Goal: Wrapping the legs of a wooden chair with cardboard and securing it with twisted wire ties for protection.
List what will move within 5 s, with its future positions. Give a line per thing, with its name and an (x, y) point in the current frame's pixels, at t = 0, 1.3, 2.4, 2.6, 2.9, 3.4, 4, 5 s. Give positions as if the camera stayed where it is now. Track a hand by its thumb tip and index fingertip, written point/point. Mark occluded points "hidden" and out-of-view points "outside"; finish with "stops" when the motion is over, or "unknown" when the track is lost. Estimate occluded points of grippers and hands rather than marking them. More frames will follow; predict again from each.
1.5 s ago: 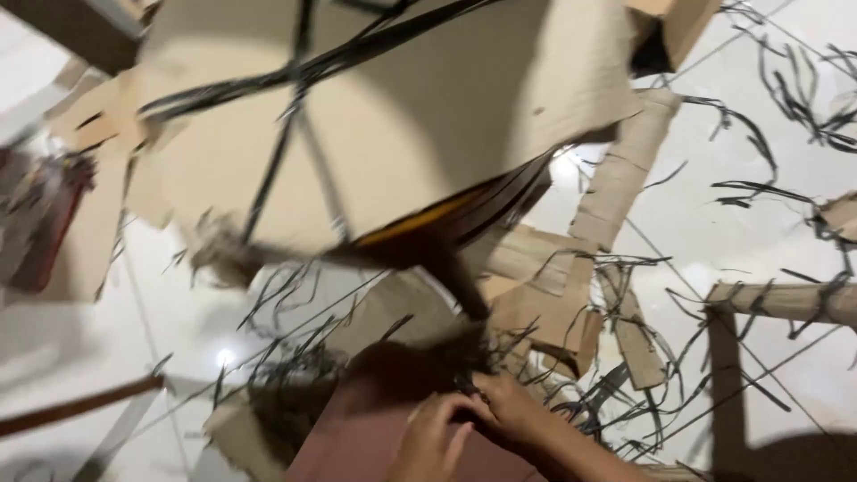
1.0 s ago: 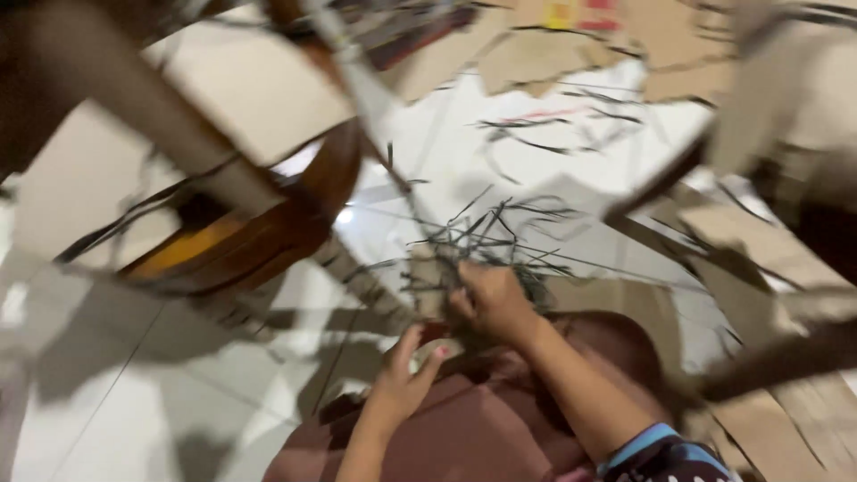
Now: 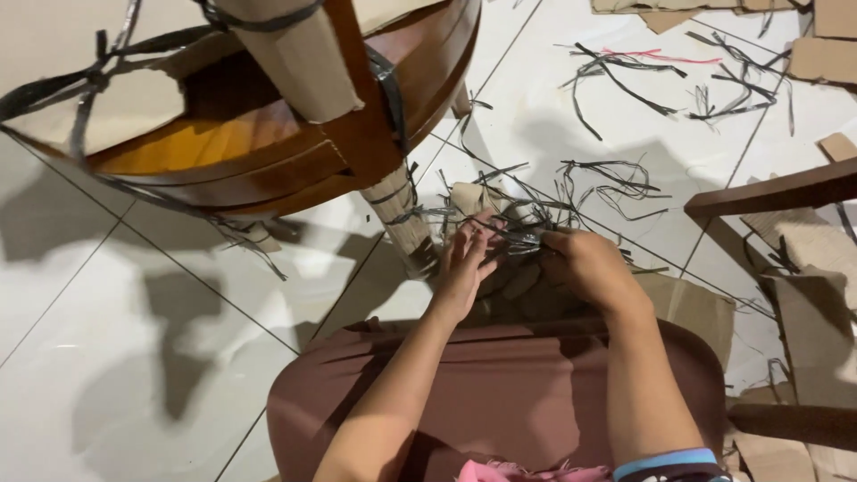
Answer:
black plastic tie strip: hidden (446, 252) (412, 231) (409, 237) (403, 248) (415, 253) (408, 256) (407, 263)
left hand: (485, 227)/(489, 213) (372, 268)/(373, 258) (381, 237)/(387, 233) (371, 248)/(379, 246) (364, 280)/(377, 286) (385, 258)/(414, 252) (400, 256)/(414, 251) (410, 272)/(409, 269)
right hand: (550, 260)/(546, 246) (530, 254)/(526, 250) (436, 228)/(438, 230) (439, 231)/(434, 232) (435, 237)/(427, 234) (416, 266)/(408, 263) (416, 256)/(410, 247) (417, 260)/(417, 255)

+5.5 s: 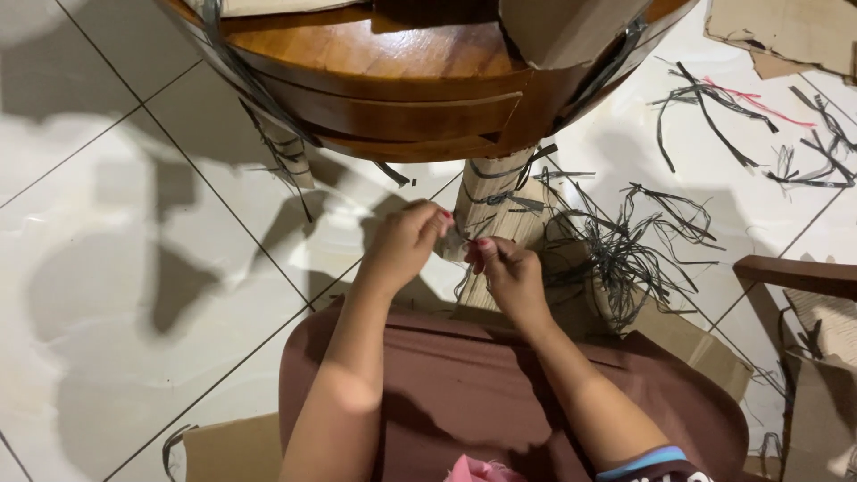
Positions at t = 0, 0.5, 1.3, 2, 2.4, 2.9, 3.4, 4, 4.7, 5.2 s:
black plastic tie strip: (462, 236) (462, 223) (462, 222) (476, 224) (485, 237) (482, 232) (476, 229) (463, 219) (468, 224) (465, 227)
left hand: (448, 217)/(442, 236) (414, 181)/(424, 208) (427, 183)/(431, 216) (463, 235)/(462, 235) (479, 234)/(481, 244) (477, 231)/(482, 230) (459, 232)/(478, 223) (456, 207)/(457, 207) (452, 241)/(444, 193) (457, 232)/(429, 183)
right hand: (480, 238)/(465, 256) (497, 236)/(494, 252) (490, 238)/(491, 243) (493, 241)/(496, 249) (495, 251)/(497, 255) (480, 262)/(481, 261) (477, 239)/(480, 231) (482, 231)/(470, 233) (481, 233)/(471, 235) (472, 233)/(467, 233)

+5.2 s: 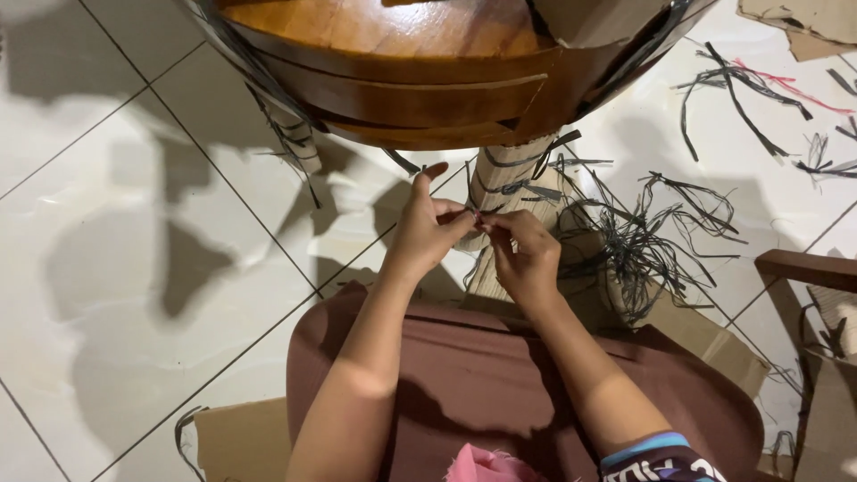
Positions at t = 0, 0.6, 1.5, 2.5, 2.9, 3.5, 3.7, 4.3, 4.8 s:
black plastic tie strip: hidden hidden (485, 241) (486, 216) (483, 214) (488, 238) (490, 240) (483, 232) (487, 231)
left hand: (470, 219)/(442, 168) (454, 201)/(437, 175) (472, 254)/(458, 233) (451, 219)/(464, 165) (449, 208)/(455, 213) (457, 255)/(471, 253) (483, 243)/(497, 238) (470, 230)/(488, 238) (484, 239)/(490, 238)
right hand: (485, 221)/(480, 221) (516, 215)/(512, 220) (507, 253)/(511, 249) (516, 205)/(510, 198) (511, 208)/(506, 213) (504, 237)/(502, 235) (496, 247)/(495, 248) (492, 239)/(479, 237) (492, 234)/(488, 228)

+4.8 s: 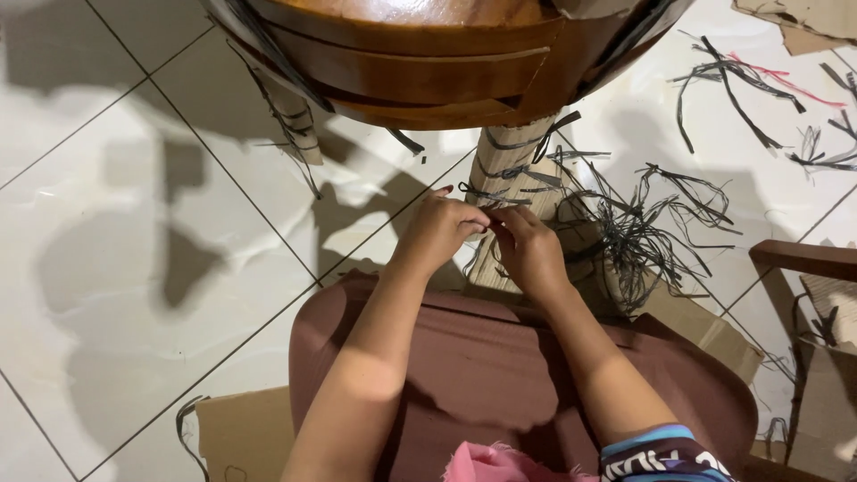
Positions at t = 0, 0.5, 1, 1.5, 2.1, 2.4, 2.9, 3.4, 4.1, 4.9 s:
black plastic tie strip: (487, 220) (488, 219) (487, 228) (481, 226) (469, 214) (473, 214) (477, 219) (476, 219) (481, 220) (485, 229)
left hand: (484, 228)/(490, 226) (484, 227)/(486, 225) (481, 239)/(484, 230) (461, 226)/(479, 227) (439, 196)/(449, 192) (434, 192)/(448, 186) (436, 193)/(452, 196) (463, 231)/(468, 229) (468, 216)/(465, 214) (470, 224)/(468, 215)
right hand: (493, 222)/(489, 216) (492, 225)/(491, 219) (491, 222)/(493, 208) (484, 226)/(484, 222) (481, 238)/(475, 235) (492, 225)/(491, 214) (491, 229)/(496, 222) (482, 230)/(486, 226) (489, 228)/(492, 227) (500, 244)/(512, 252)

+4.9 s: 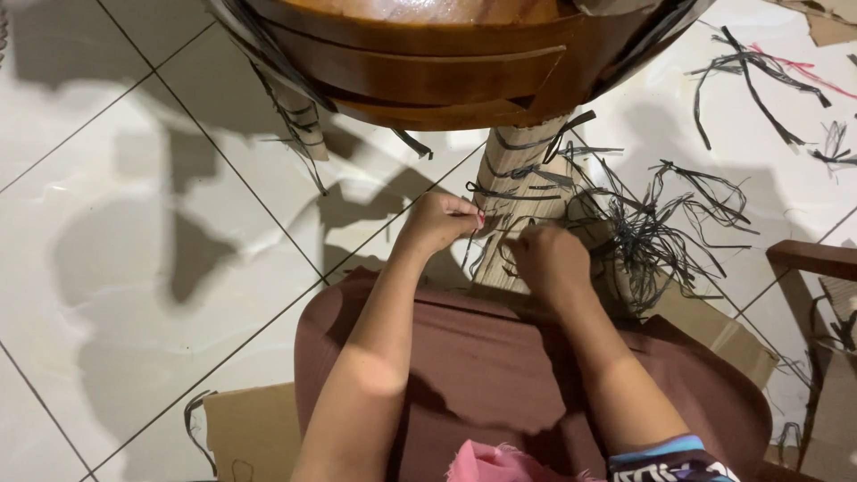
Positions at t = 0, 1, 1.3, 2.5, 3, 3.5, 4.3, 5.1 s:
black plastic tie strip: (493, 226) (481, 219) (482, 220) (485, 213) (483, 214) (485, 245) (484, 251) (489, 235)
left hand: (477, 221)/(475, 212) (479, 213)/(476, 214) (483, 216)/(473, 219) (481, 221)/(479, 215) (476, 206)/(462, 208) (473, 245)/(450, 234) (478, 267)/(470, 258) (463, 213)/(448, 159)
right hand: (508, 242)/(521, 249) (476, 226)/(477, 224) (476, 221)/(477, 213) (490, 216)/(495, 211) (494, 228)/(488, 227) (510, 293)/(516, 294) (536, 216)/(532, 217) (534, 195)/(532, 193)

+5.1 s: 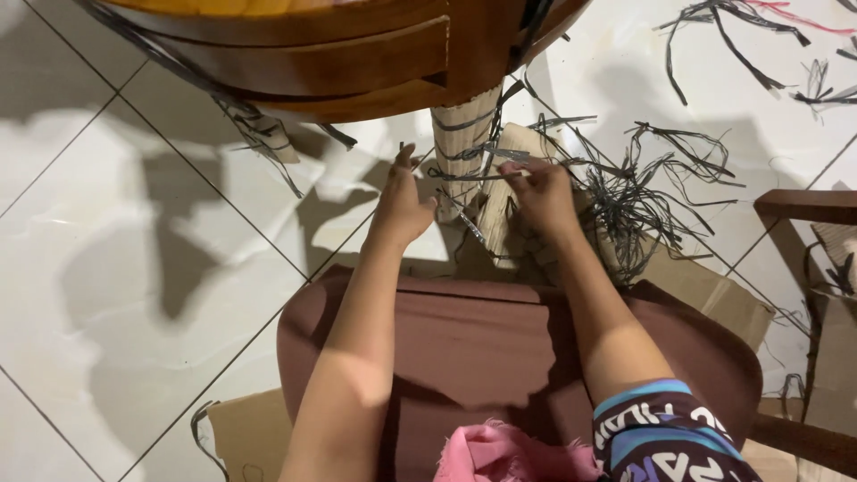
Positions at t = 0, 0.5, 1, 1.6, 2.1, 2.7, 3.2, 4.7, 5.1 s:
black plastic tie strip: (465, 218) (465, 218) (465, 218) (462, 218) (461, 219) (463, 221) (469, 226) (453, 232) (467, 219)
black plastic tie strip: (487, 186) (461, 192) (459, 205) (459, 210) (457, 211) (458, 215) (459, 217) (450, 224) (454, 211)
left hand: (430, 200)/(409, 147) (432, 196)/(425, 191) (443, 222)/(440, 215) (461, 225)/(457, 216) (454, 230)/(453, 224) (452, 232)/(451, 232) (452, 237)/(452, 237) (424, 216)/(430, 223) (409, 189)/(414, 198)
right hand: (502, 173)/(501, 172) (479, 183)/(496, 208) (483, 212)/(479, 215) (455, 250)/(454, 252) (457, 228)/(458, 228) (454, 217)/(453, 221) (459, 220)/(463, 224) (452, 256)/(454, 257) (479, 240)/(484, 242)

